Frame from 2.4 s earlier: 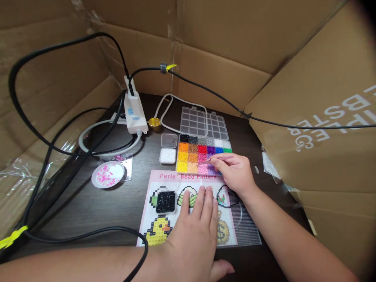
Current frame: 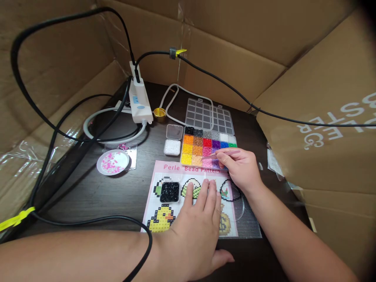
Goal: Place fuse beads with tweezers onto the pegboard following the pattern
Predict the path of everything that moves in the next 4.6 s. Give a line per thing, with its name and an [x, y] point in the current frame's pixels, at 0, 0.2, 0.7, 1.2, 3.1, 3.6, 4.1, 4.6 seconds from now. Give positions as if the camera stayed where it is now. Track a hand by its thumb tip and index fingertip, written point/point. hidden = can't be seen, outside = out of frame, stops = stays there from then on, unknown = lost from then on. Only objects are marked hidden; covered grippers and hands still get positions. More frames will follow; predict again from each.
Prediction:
pink tweezers: [223, 154] [223, 155] [249, 151] [259, 188] hidden [268, 185] [259, 184] [255, 184]
left hand: [237, 254]/[222, 196] [237, 254]/[222, 196] [237, 254]/[222, 197] [237, 252]/[222, 194] [238, 260]/[220, 197] [242, 265]/[221, 195] [239, 261]/[221, 195] [234, 250]/[221, 194]
right hand: [217, 152]/[217, 163] [217, 153]/[216, 162] [246, 148]/[243, 150] [257, 185]/[253, 184] unknown

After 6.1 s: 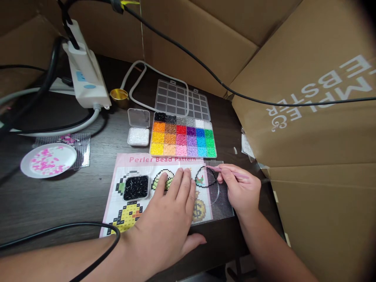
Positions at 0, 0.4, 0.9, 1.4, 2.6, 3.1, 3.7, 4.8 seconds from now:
pink tweezers: [226, 172] [227, 172] [226, 171] [226, 172] [239, 164] [235, 164] [223, 134] [192, 146]
right hand: [222, 168]/[217, 167] [222, 168]/[217, 168] [221, 168]/[216, 167] [221, 168]/[217, 169] [242, 158]/[236, 159] [237, 158]/[231, 160] [213, 136]/[208, 136] [186, 146]/[182, 148]

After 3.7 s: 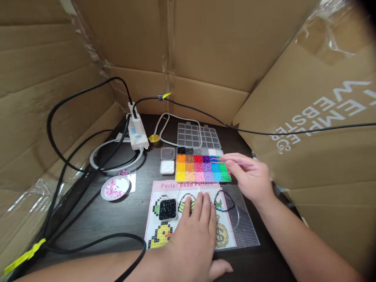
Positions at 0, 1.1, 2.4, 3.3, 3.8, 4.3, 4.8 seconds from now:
pink tweezers: [233, 161] [211, 172] [259, 185] [247, 196] [247, 196] [245, 170] [211, 171]
left hand: [235, 268]/[216, 208] [238, 268]/[218, 208] [238, 266]/[219, 209] [236, 260]/[218, 206] [236, 262]/[218, 207] [236, 264]/[218, 207] [239, 266]/[219, 208]
right hand: [226, 163]/[222, 163] [205, 171]/[202, 173] [253, 182]/[248, 180] [242, 192]/[235, 191] [242, 192]/[237, 190] [237, 168]/[234, 166] [206, 170]/[203, 172]

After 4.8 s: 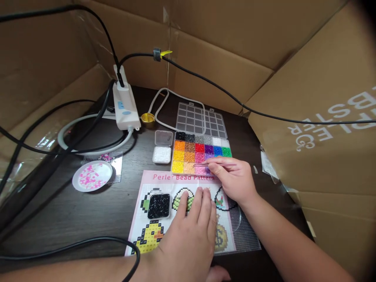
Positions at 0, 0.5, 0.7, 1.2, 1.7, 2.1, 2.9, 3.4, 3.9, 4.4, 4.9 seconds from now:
pink tweezers: [216, 164] [216, 165] [216, 164] [220, 163] [287, 191] [256, 196] [254, 196] [254, 196] [258, 196] [262, 191] [262, 191]
right hand: [209, 163]/[205, 164] [208, 164]/[204, 164] [208, 163]/[204, 164] [211, 161]/[207, 162] [283, 186]/[280, 184] [252, 193]/[245, 190] [248, 191]/[241, 189] [247, 191]/[241, 188] [251, 191]/[247, 188] [263, 187]/[258, 186] [261, 186]/[255, 185]

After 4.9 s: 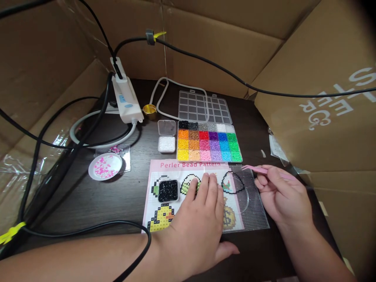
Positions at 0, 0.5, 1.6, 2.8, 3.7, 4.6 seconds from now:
pink tweezers: [268, 172] [267, 172] [223, 147] [219, 152] [219, 151] [215, 151]
right hand: [267, 167]/[262, 167] [267, 167]/[261, 167] [213, 145]/[208, 146] [212, 150]/[208, 151] [213, 150]/[209, 151] [208, 150]/[205, 150]

